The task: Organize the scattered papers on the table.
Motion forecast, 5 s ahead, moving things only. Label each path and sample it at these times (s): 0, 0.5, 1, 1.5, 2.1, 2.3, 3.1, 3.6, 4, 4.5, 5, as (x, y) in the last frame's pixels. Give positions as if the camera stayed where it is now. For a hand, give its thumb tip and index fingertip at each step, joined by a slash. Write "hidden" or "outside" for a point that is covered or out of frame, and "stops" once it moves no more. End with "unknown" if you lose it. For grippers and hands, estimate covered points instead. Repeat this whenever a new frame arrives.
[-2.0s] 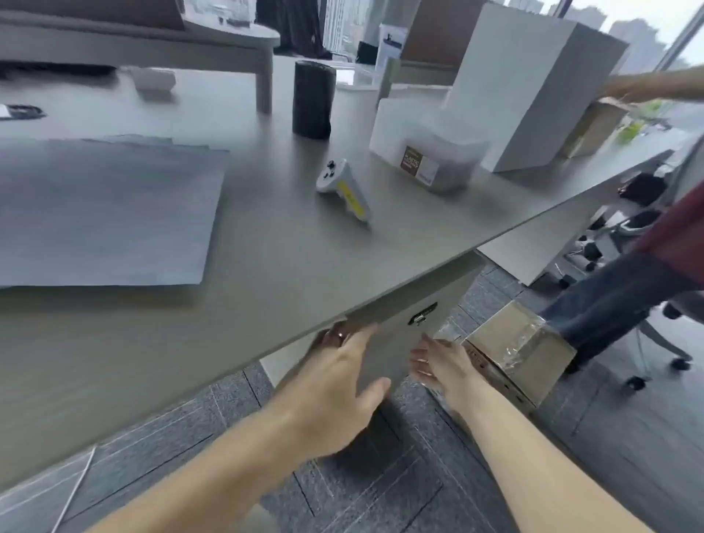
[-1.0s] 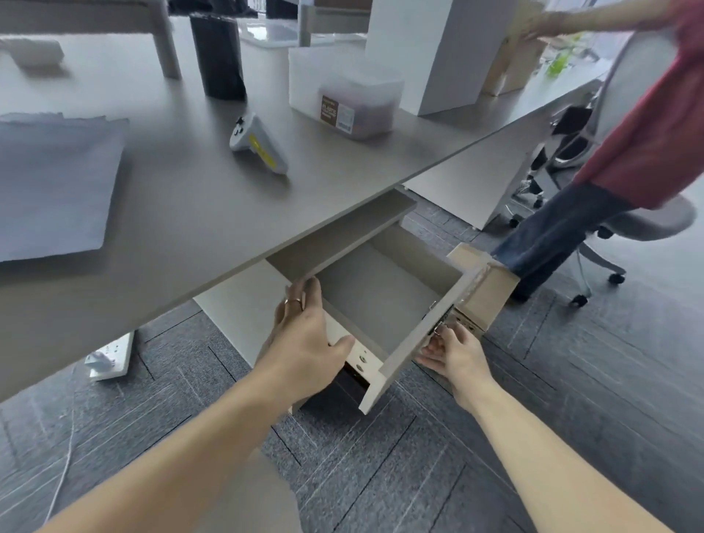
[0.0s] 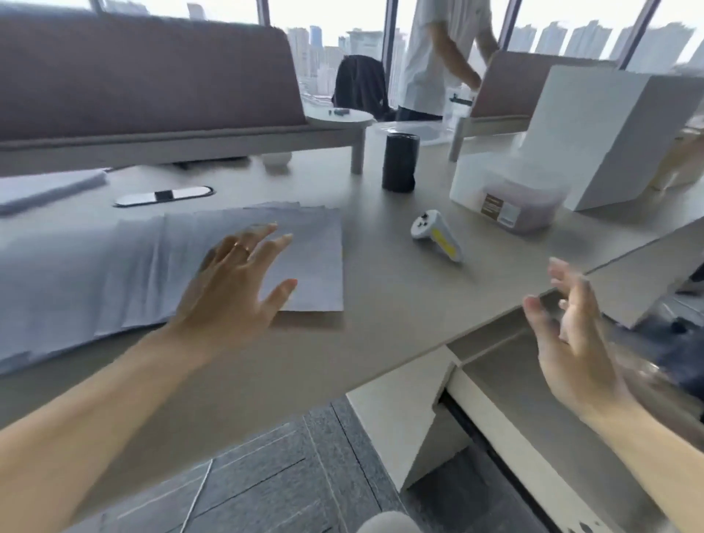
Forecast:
stack of white paper sheets: (160, 269) (123, 270) (102, 262) (92, 266) (87, 276) (98, 272) outside outside outside outside outside
left hand: (292, 282)/(286, 240) (43, 297)/outside (10, 268)/outside (55, 238)/(64, 260) (44, 276)/(51, 266) (65, 274)/(59, 265) outside outside outside outside outside
right hand: (535, 296)/(551, 263) (276, 264)/(326, 238) (239, 253)/(284, 220) (168, 249)/(182, 252) (162, 267)/(180, 272) (159, 271)/(190, 277) (70, 125)/(83, 116) (96, 178)/(109, 136) (116, 201)/(106, 149) (133, 210)/(110, 192) (105, 147)/(100, 103)

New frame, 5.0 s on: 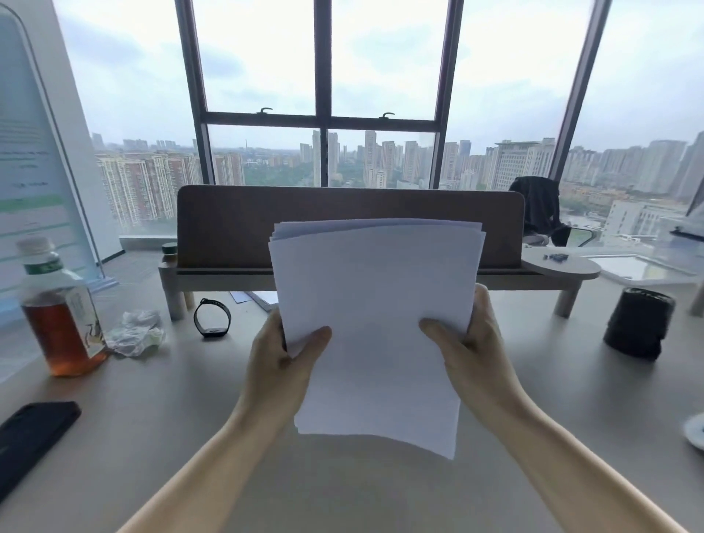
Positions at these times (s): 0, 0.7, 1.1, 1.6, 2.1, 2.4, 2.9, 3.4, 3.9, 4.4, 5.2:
stack of white paper sheets: (376, 335) (386, 349) (386, 344) (383, 346) (389, 348) (386, 345) (384, 341) (387, 344) (389, 346) (374, 338) (376, 376)
left hand: (322, 334)/(317, 308) (336, 347)/(332, 323) (327, 347)/(334, 330) (314, 342)/(323, 326) (315, 357)/(326, 341) (314, 354)/(325, 351) (318, 364)/(328, 346) (318, 367)/(330, 353) (387, 267)/(373, 154) (290, 313)/(298, 299) (295, 374)/(294, 350)
right hand: (425, 328)/(441, 299) (426, 330)/(437, 296) (438, 336)/(440, 322) (444, 352)/(448, 336) (438, 367)/(437, 337) (439, 363)/(435, 335) (439, 359)/(439, 333) (438, 359)/(438, 333) (446, 360)/(441, 349) (464, 341)/(469, 324) (460, 388)/(459, 358)

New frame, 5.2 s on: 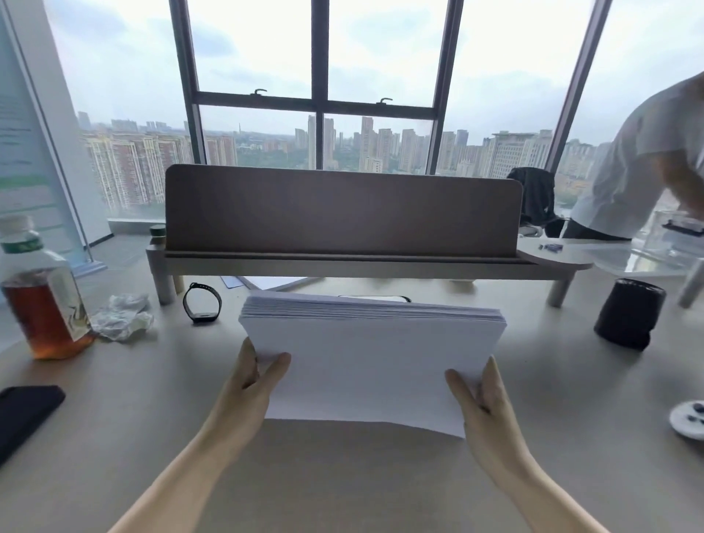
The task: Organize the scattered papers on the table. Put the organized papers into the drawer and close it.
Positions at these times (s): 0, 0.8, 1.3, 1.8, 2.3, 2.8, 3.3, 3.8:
stack of white paper sheets: (368, 363) (514, 364) hidden outside outside outside stops
left hand: (286, 360)/(285, 336) (396, 330)/(413, 315) outside outside outside outside outside outside
right hand: (452, 376)/(453, 346) (636, 380)/(628, 366) unknown

